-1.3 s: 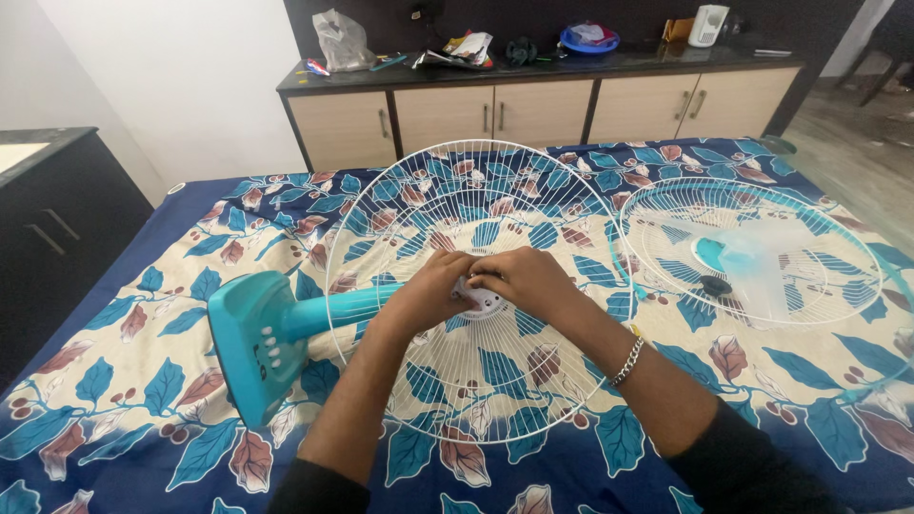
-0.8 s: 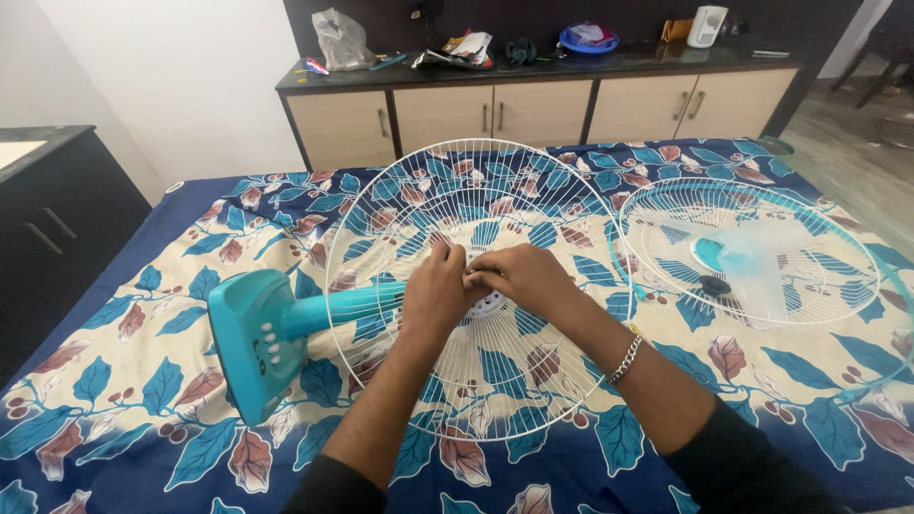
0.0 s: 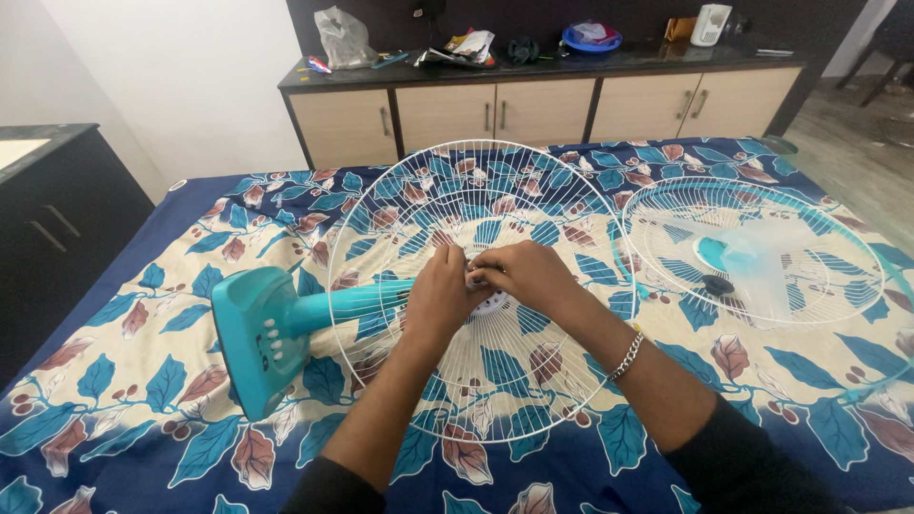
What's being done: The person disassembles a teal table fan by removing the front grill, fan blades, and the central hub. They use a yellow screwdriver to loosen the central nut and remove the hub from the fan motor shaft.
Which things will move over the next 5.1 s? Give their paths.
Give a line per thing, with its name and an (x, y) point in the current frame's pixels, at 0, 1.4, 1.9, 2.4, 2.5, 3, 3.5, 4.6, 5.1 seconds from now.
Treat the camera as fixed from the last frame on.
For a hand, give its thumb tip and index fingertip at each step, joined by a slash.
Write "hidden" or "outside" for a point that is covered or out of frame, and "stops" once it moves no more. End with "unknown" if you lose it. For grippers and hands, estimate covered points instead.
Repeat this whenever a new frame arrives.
left hand: (498, 293)/(463, 266) (484, 298)/(477, 240) (482, 309)/(449, 295) (483, 300)/(478, 258) (494, 299)/(468, 266) (479, 306)/(487, 251) (490, 307)/(453, 283) (473, 303)/(476, 258) (483, 302)/(477, 258)

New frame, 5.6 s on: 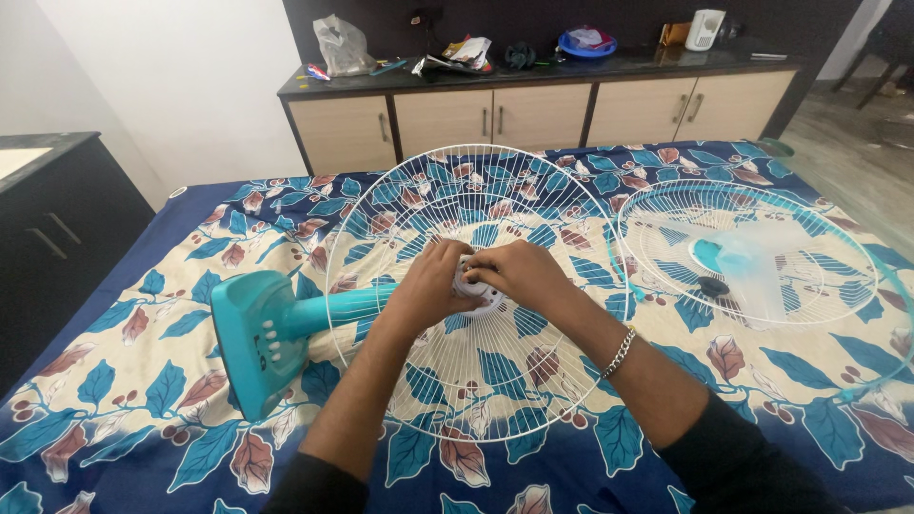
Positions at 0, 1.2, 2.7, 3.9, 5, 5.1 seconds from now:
left hand: (485, 312)/(468, 257) (487, 295)/(473, 258) (481, 300)/(478, 254) (489, 293)/(451, 273) (460, 269)/(458, 246) (460, 281)/(456, 242)

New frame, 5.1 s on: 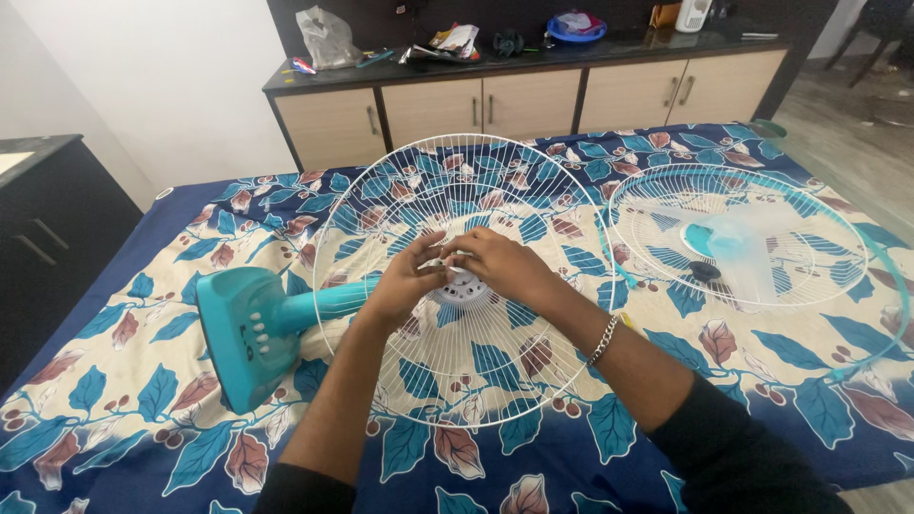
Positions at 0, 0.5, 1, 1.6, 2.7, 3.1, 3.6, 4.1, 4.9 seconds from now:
white wire rear grill: (463, 278) (463, 278) (463, 278) (463, 278) (463, 278) (463, 278) (458, 270) (454, 268) (456, 262)
white plastic lock nut: (451, 261) (452, 259) (536, 207) (684, 275) (676, 278) stops
left hand: (449, 276)/(444, 237) (457, 272)/(444, 240) (463, 269)/(464, 259) (463, 269)/(461, 257) (456, 260)/(454, 250) (446, 261)/(440, 246) (370, 273)/(339, 249) (327, 309)/(329, 293) (322, 288)/(341, 277)
right hand: (453, 262)/(449, 258) (447, 261)/(439, 243) (539, 204)/(528, 197) (684, 267)/(690, 255) (584, 225)/(595, 190) (457, 267)/(444, 252) (458, 260)/(442, 247) (448, 249)/(438, 241) (434, 311)/(439, 286)

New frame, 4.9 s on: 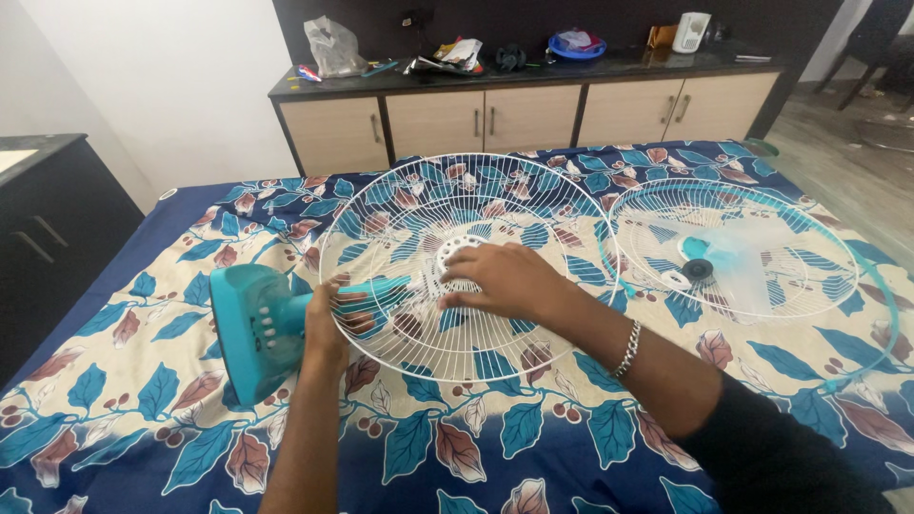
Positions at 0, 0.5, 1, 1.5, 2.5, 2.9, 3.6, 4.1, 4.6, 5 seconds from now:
teal table fan body: (303, 310) (304, 302) (321, 297) (323, 302) (325, 304) (325, 306) (332, 315) (332, 315) stops
white wire rear grill: (463, 261) (459, 240) (458, 245) (453, 258) (459, 266) (458, 198) (688, 147) (760, 228) (727, 231) (719, 232)
left hand: (330, 285)/(348, 276) (323, 270)/(348, 260) (432, 294)/(406, 250) (461, 291)/(437, 246) (468, 296)/(446, 248) (469, 292)/(448, 243) (477, 278)/(483, 249) (477, 277)/(482, 248) (478, 283)/(483, 252) (483, 287)/(473, 256)
right hand: (442, 308)/(446, 285) (499, 343)/(488, 323) (508, 345)/(501, 339) (516, 365)/(506, 361) (527, 388)/(511, 381) (531, 354)/(518, 352) (677, 249)/(674, 236) (726, 284)/(722, 276) (670, 287)/(688, 262) (516, 346)/(523, 260)

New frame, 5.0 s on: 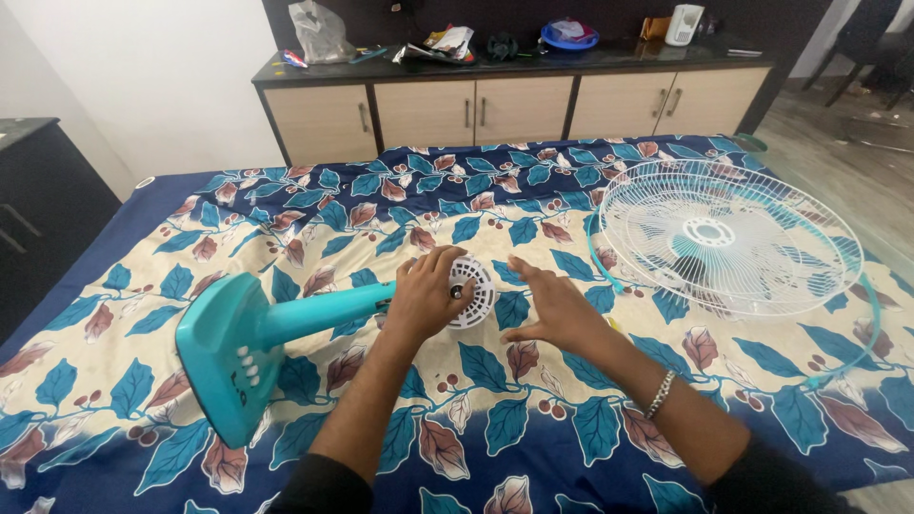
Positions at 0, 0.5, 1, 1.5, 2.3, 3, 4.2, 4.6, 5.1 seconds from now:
yellow screwdriver: (615, 327) (615, 327) (615, 327) (616, 327) (499, 272) (477, 275) hidden (451, 272) (451, 272)
left hand: (471, 285)/(461, 253) (459, 348)/(465, 262) (452, 340)/(465, 264) (452, 335)/(460, 254) (459, 340)/(445, 250) (463, 335)/(450, 250) stops
right hand: (503, 345)/(513, 257) (480, 334)/(484, 258) (595, 311)/(623, 294) (591, 314)/(596, 298) (512, 276)/(519, 258) (493, 279)/(501, 258) (459, 292)/(432, 270) (461, 290)/(456, 270) (460, 290)/(441, 270)

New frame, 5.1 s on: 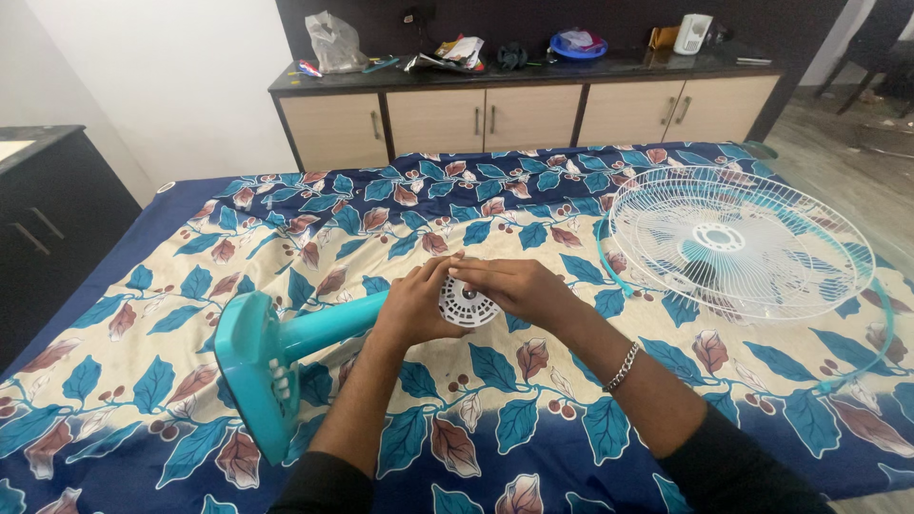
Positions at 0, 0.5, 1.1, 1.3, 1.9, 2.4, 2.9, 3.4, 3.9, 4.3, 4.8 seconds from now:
right hand: (472, 292)/(453, 272) (470, 292)/(463, 270) (467, 292)/(446, 270) (466, 281)/(449, 252) (470, 281)/(460, 264) (465, 301)/(462, 282) (473, 298)/(464, 284) (481, 294)/(471, 269) (476, 289)/(455, 271) (465, 302)/(439, 290) (466, 310)/(453, 291)

